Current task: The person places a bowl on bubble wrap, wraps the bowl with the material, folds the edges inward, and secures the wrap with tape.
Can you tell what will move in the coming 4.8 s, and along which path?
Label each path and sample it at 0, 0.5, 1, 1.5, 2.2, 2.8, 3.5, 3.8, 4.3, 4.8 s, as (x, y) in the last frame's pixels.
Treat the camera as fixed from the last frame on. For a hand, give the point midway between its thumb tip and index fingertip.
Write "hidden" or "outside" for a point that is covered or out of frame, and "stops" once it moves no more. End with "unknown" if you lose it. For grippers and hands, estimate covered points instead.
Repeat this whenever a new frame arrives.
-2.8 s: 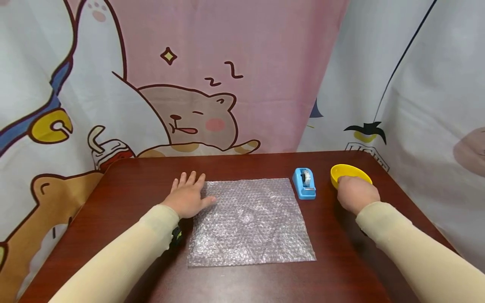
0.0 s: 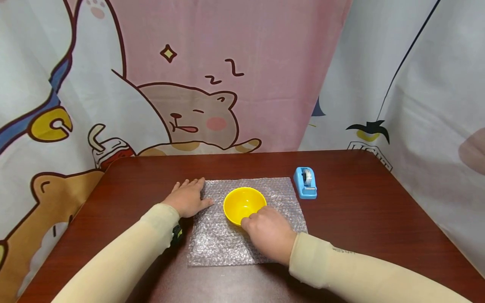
clear bubble wrap sheet: (246, 229) (246, 229) (246, 230) (246, 230) (250, 230) (250, 232) (252, 233) (252, 234) (255, 233) (258, 232)
left hand: (212, 190) (214, 186) (213, 180) (217, 180) (229, 186) (241, 194) (248, 206) (250, 210) (251, 212) (253, 214)
right hand: (257, 230) (256, 231) (256, 230) (255, 227) (261, 217) (264, 213) (271, 210) (281, 200) (284, 185) (284, 184)

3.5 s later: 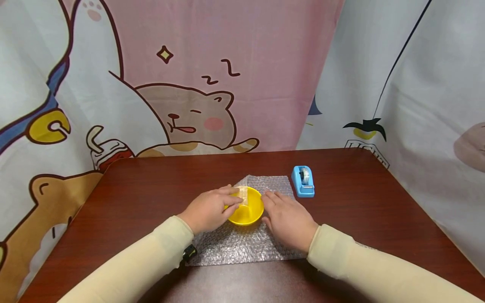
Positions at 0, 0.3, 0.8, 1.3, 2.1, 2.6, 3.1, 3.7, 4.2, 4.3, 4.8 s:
right hand: (268, 209) (279, 199) (282, 184) (282, 183) (281, 186) (280, 183) (282, 182) (287, 175) (279, 183) (278, 184) (266, 187)

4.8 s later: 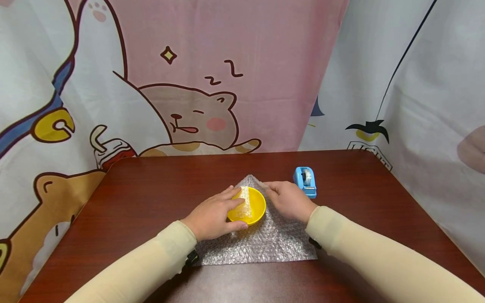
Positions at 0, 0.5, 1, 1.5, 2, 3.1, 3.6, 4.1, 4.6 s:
left hand: (251, 213) (251, 212) (249, 206) (249, 205) (250, 205) (253, 202) (254, 202) unknown
right hand: (268, 188) (261, 194) (254, 201) (249, 210) (249, 214) (255, 213) (263, 213) (283, 230) (296, 237)

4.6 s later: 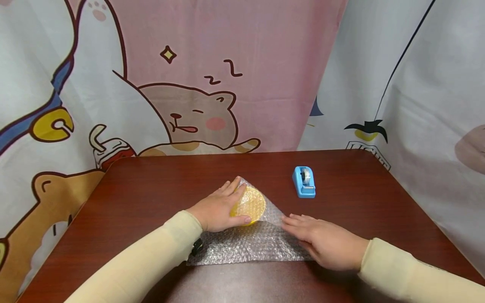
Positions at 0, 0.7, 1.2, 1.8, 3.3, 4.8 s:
right hand: (296, 236) (300, 243) (298, 244) (296, 240) (282, 228) (290, 244)

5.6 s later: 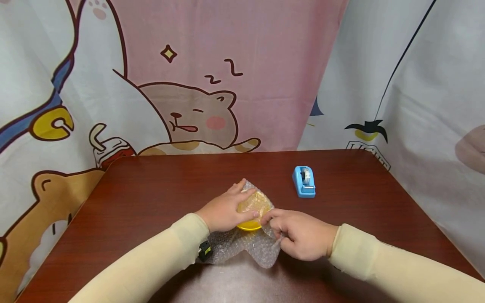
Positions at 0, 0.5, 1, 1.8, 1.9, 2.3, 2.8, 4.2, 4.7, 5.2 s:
yellow plastic bowl: (252, 210) (252, 210) (252, 210) (252, 210) (252, 210) (252, 210) (240, 210) (241, 198) stops
clear bubble wrap sheet: (246, 233) (245, 234) (242, 233) (237, 233) (237, 233) (236, 233) (234, 230) (231, 215) (231, 214) (233, 211)
left hand: (263, 200) (262, 203) (261, 204) (250, 195) (249, 194) (248, 195) (241, 204) (208, 220) (212, 223) (217, 211)
right hand: (290, 240) (284, 231) (267, 210) (255, 201) (253, 198) (250, 197) (250, 198) (252, 190) stops

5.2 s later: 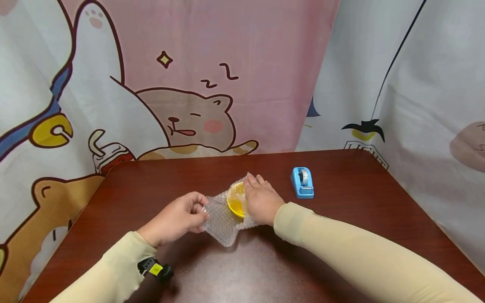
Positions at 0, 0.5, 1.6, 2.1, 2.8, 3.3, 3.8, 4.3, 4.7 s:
clear bubble wrap sheet: (231, 213) (233, 211) (238, 207) (239, 206) (240, 206) (240, 206) (244, 205) stops
left hand: (214, 214) (220, 202) (235, 190) (237, 188) (239, 191) (244, 191) (248, 196) (251, 196) (257, 200)

